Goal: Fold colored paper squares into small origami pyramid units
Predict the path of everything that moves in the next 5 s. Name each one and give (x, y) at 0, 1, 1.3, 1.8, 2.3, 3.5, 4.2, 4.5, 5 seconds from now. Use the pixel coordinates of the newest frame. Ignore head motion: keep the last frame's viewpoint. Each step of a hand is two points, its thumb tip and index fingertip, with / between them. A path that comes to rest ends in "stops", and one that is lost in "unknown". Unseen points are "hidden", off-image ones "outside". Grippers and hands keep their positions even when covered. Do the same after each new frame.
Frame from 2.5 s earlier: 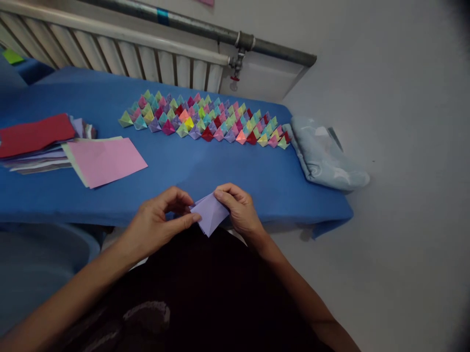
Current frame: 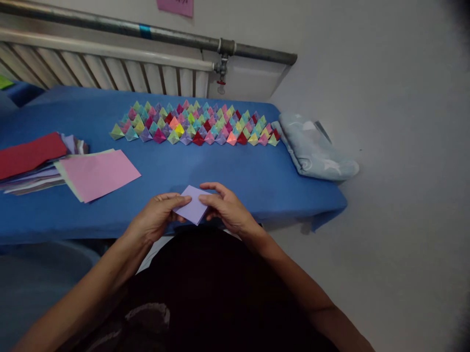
lavender origami paper: (193, 204) (202, 187) stops
left hand: (197, 198)/(191, 204) (200, 181)/(190, 187) (197, 184)/(188, 189) (196, 183)/(204, 185) (195, 188)/(201, 190) (194, 187)/(196, 186) (194, 182)/(190, 185) (194, 182)/(190, 187) (190, 182)/(189, 181)
right hand: (198, 195)/(200, 188) (211, 183)/(205, 184) (215, 188)/(209, 189) (217, 184)/(210, 187) (213, 189)/(205, 190) (215, 186)/(210, 188) (213, 182)/(215, 187) stops

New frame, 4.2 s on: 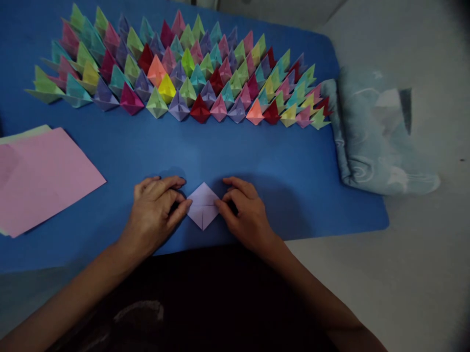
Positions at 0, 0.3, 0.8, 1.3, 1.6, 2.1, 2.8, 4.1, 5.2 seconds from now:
left hand: (189, 199)/(184, 202) (189, 197)/(183, 203) (184, 197)/(182, 191) (185, 212)/(202, 205) (195, 209)/(200, 209) (194, 217)/(200, 206) (192, 213)/(196, 206) (189, 207)/(192, 205) (193, 199)/(188, 201)
right hand: (219, 198)/(221, 204) (220, 198)/(222, 205) (220, 198)/(220, 199) (221, 199)/(222, 197) (222, 200)/(223, 198) (222, 200)/(222, 199) (222, 201)/(215, 199) (204, 205)/(201, 207) (213, 205)/(205, 208)

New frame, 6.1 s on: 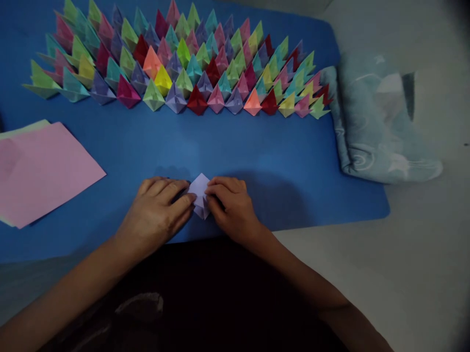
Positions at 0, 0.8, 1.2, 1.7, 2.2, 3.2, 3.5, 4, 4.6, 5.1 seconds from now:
left hand: (189, 203)/(195, 197) (193, 189)/(188, 193) (192, 187)/(185, 192) (190, 187)/(182, 192) (186, 197)/(199, 196) (195, 186)/(200, 186) (195, 186)/(200, 187) (196, 185)/(201, 185) (196, 185)/(203, 179) (194, 192)/(192, 190)
right hand: (210, 194)/(203, 195) (202, 188)/(205, 194) (202, 188)/(199, 187) (201, 188)/(197, 180) (202, 182)/(196, 181) (209, 212)/(203, 206) (213, 207)/(205, 210) (210, 209)/(203, 209) (212, 202)/(204, 195) (210, 195)/(202, 192)

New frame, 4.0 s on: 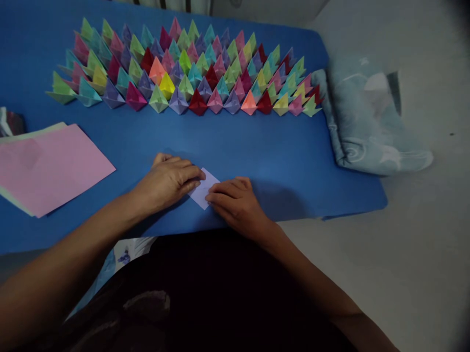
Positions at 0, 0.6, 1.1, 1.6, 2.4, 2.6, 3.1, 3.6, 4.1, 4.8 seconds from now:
lavender origami paper: (203, 189) (204, 189) (204, 189) (204, 189) (203, 188) (203, 189) (203, 189) (204, 188) (200, 185) (207, 169)
left hand: (199, 179)/(203, 179) (199, 178)/(205, 174) (197, 184)/(195, 184) (196, 182)/(193, 185) (198, 179)/(188, 179) (198, 180)/(188, 179) (195, 182)/(198, 176) (190, 185)/(191, 179) (191, 184)/(191, 180) (207, 182)/(200, 178)
right hand: (212, 200)/(206, 200) (214, 193)/(206, 188) (212, 187)/(204, 185) (209, 186)/(206, 187) (203, 182)/(203, 185) (203, 183)/(196, 178) (204, 184)/(197, 178) (207, 184)/(198, 177) (237, 187)/(236, 182) (206, 170)/(203, 171)

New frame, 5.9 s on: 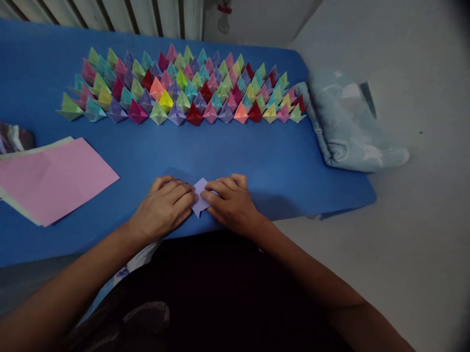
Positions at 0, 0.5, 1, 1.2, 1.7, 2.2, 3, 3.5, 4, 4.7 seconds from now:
lavender origami paper: (201, 197) (203, 190) (203, 190) (203, 189) (203, 189) (203, 189) (202, 188) (201, 189) (204, 186) (205, 190)
left hand: (192, 201)/(197, 200) (193, 197)/(196, 197) (195, 186)/(187, 193) (195, 186)/(187, 192) (195, 185)/(188, 188) (196, 185)/(187, 189) (194, 186)/(187, 189) (187, 189)/(183, 192) (197, 193)/(204, 191) (197, 194)/(206, 186)
right hand: (208, 202)/(199, 199) (215, 197)/(212, 197) (214, 190)/(217, 197) (214, 190)/(217, 197) (214, 191)/(217, 198) (215, 190)/(217, 197) (212, 196)/(198, 197) (214, 196)/(198, 197) (215, 197)/(198, 199) (229, 199)/(214, 196)

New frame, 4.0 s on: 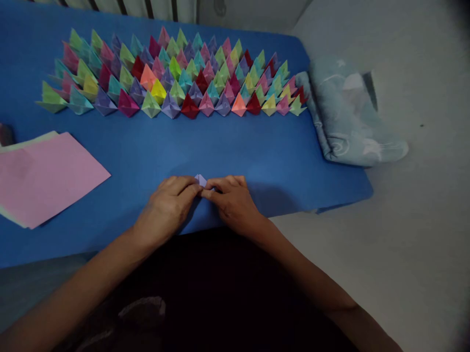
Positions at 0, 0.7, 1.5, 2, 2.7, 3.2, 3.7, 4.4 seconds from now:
lavender origami paper: (201, 183) (202, 187) (199, 184) (192, 187) (195, 186) (197, 186) (202, 189) (203, 199)
left hand: (193, 191)/(200, 188) (194, 192)/(202, 182) (194, 191)/(201, 185) (186, 192)/(197, 185) (193, 187)/(197, 180) (190, 188)/(199, 176) (193, 190)/(200, 177) (199, 199)/(201, 195)
right hand: (213, 194)/(195, 196) (226, 196)/(211, 193) (200, 190)/(196, 193) (198, 188)/(197, 191) (198, 189)/(199, 190) (204, 189)/(198, 186) (221, 199)/(219, 193) (216, 200)/(211, 193)

